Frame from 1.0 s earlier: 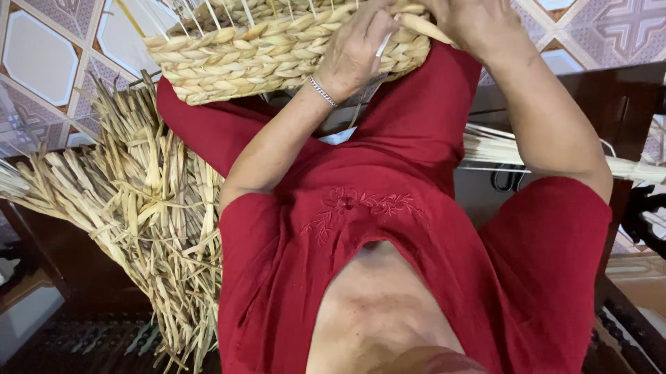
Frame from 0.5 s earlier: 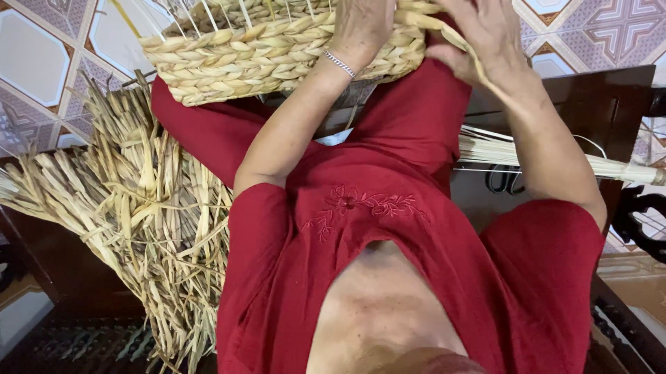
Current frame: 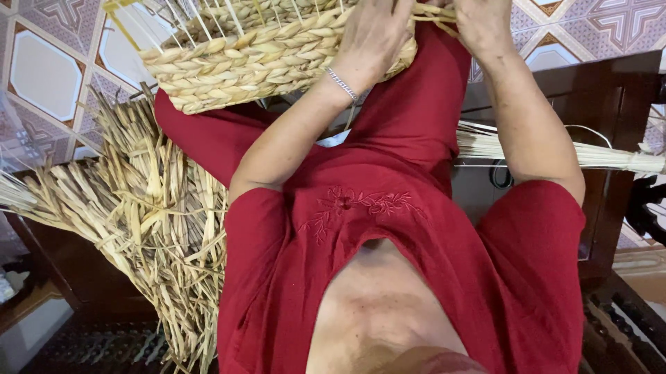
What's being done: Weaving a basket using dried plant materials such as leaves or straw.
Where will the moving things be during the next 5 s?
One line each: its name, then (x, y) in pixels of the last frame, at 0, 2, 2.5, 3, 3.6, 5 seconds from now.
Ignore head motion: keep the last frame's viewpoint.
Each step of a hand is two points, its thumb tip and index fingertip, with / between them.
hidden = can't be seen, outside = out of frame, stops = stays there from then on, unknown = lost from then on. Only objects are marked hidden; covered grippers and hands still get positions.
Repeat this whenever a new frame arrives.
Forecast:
woven straw basket: (276, 54) hidden (277, 65) (298, 58) (272, 71) (267, 74)

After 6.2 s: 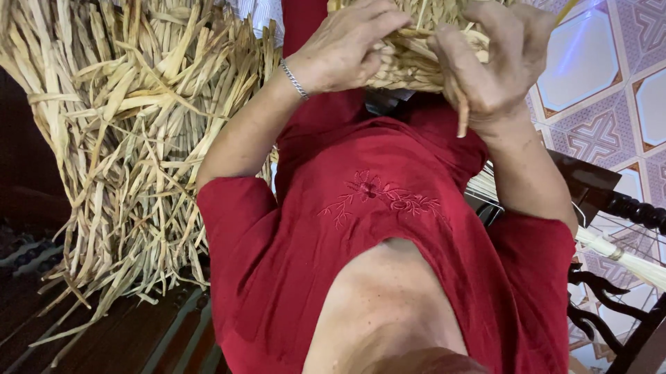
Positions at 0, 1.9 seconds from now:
woven straw basket: (432, 44) (416, 25)
loose bundle of dried stalks: (172, 109) (137, 175)
left hand: (377, 45)/(404, 15) (199, 72)/(197, 74)
right hand: (438, 21)/(450, 18) (476, 73)/(475, 70)

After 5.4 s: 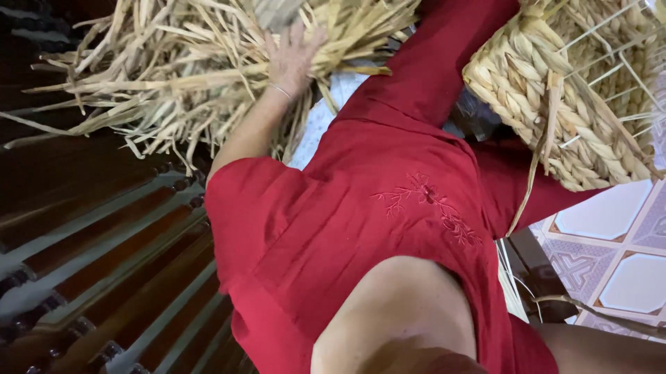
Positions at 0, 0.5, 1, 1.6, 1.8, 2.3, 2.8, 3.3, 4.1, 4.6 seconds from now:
woven straw basket: (567, 88) (567, 88) (567, 88) (589, 133) (593, 136) (581, 134) (584, 133) (593, 139) (586, 143) (585, 140)
loose bundle of dried stalks: (250, 62) (241, 44) (312, 54) (364, 59) stops
long pale dried stalk: hidden (613, 339) outside outside (661, 209) (654, 198) (659, 201) outside (627, 152) (619, 164)
left hand: (306, 72)/(320, 26) (293, 37)/outside (335, 73)/(339, 7) (585, 93)/(597, 79) (578, 106)/(585, 98) (575, 94)/(578, 84) (594, 100)/(578, 103) (564, 144)/(605, 123) (615, 114)/(628, 108) (601, 115)/(616, 113)

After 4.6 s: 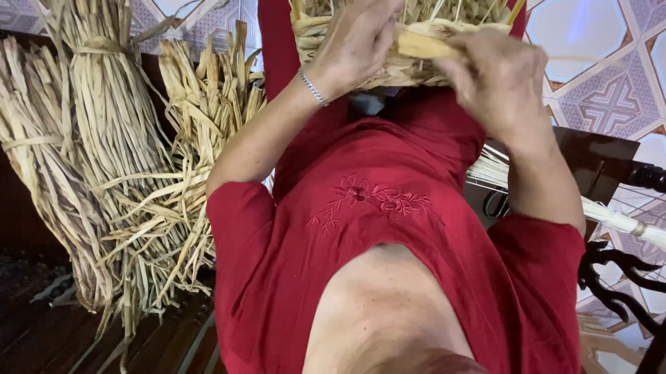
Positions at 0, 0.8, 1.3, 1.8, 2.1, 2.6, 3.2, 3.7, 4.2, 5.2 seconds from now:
woven straw basket: (406, 42) (395, 41) (398, 37) (399, 38) (383, 42) (383, 42) (396, 46) (400, 47) (400, 37) (380, 41)
long pale dried stalk: (429, 45) (538, 34) (598, 4) (345, 103) (316, 40) (462, 9) (491, 22) (515, 59) hidden (460, 82)
left hand: (387, 20)/(393, 10) (383, 27)/outside (384, 33)/(387, 18) (345, 48)/(352, 33) (321, 27)/outside (313, 20)/(311, 13) (317, 15)/(313, 4) (315, 17)/(316, 3) unknown
right hand: (434, 66)/(451, 49) (418, 19)/(409, 10) (419, 11)/(411, 12) (442, 8)/outside (435, 37)/(436, 3) (509, 13)/(490, 17) (552, 53)/(532, 59) (625, 78)/(599, 80) (404, 91)/(443, 48) (432, 33)/(436, 22)

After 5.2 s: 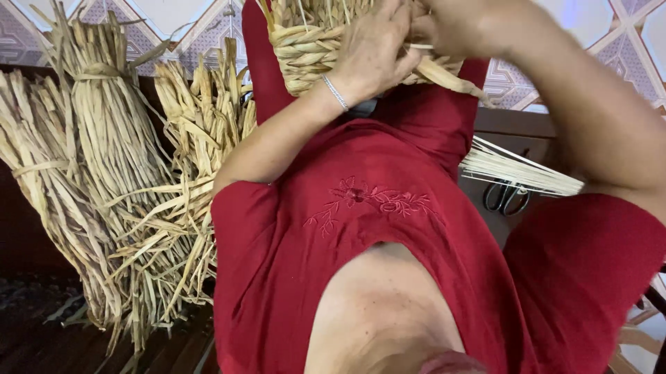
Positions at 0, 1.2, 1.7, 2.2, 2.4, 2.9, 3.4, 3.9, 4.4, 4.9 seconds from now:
woven straw basket: (364, 44) (377, 54) (382, 48) (381, 54) (354, 60) (354, 60) (354, 60) (354, 60) (354, 60) (364, 54)
long pale dried stalk: (445, 77) (398, 53) (398, 53) (398, 53) (398, 53) (398, 53) (398, 53) (398, 53) (398, 53) (426, 63)
thin yellow dried stalk: hidden hidden hidden hidden hidden (306, 135) (308, 154) (316, 132) (404, 121) (554, 96)
golden-brown dried stalk: hidden hidden hidden hidden hidden hidden hidden (305, 109) (387, 104) hidden
left hand: (412, 49)/(402, 33) (365, 15)/(360, 25) unknown
right hand: (415, 32)/(418, 20) (433, 31)/(451, 28) (458, 29)/(454, 26) (467, 30)/(456, 28) (406, 57)/(397, 48) (342, 80)/(339, 88) (336, 89)/(332, 86) (328, 90)/(320, 65) (484, 37)/(465, 53) (537, 53)/(534, 52)

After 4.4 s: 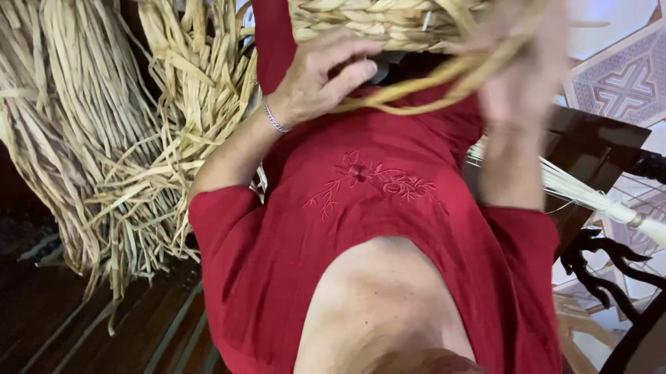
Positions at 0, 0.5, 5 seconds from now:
woven straw basket: (401, 23) (407, 21) (389, 12)
long pale dried stalk: (458, 16) (484, 41) hidden
thin yellow dried stalk: (437, 104) (607, 98) (518, 96)
left hand: (372, 69)/(372, 56) outside (480, 38)/(488, 18)
right hand: (549, 20)/(522, 36) (600, 48)/(597, 46) unknown

